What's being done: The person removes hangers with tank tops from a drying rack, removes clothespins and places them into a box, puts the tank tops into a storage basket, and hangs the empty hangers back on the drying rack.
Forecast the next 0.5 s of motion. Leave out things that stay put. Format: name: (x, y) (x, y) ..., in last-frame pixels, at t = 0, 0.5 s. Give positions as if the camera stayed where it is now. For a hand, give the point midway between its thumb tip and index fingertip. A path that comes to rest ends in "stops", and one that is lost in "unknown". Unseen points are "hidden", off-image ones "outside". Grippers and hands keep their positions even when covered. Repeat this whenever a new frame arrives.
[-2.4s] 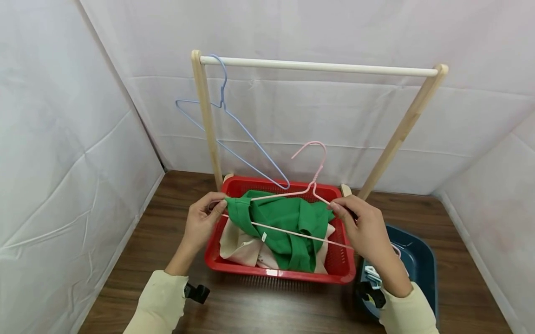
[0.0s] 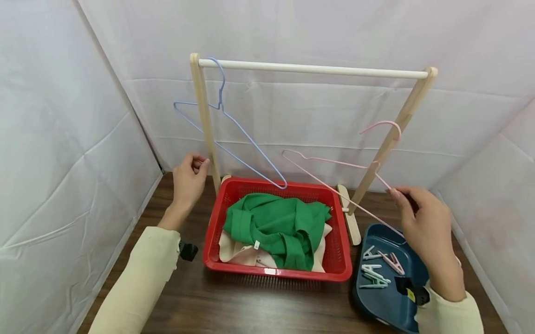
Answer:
pink wire hanger: (371, 174) (359, 149)
right hand: (390, 192) (378, 165)

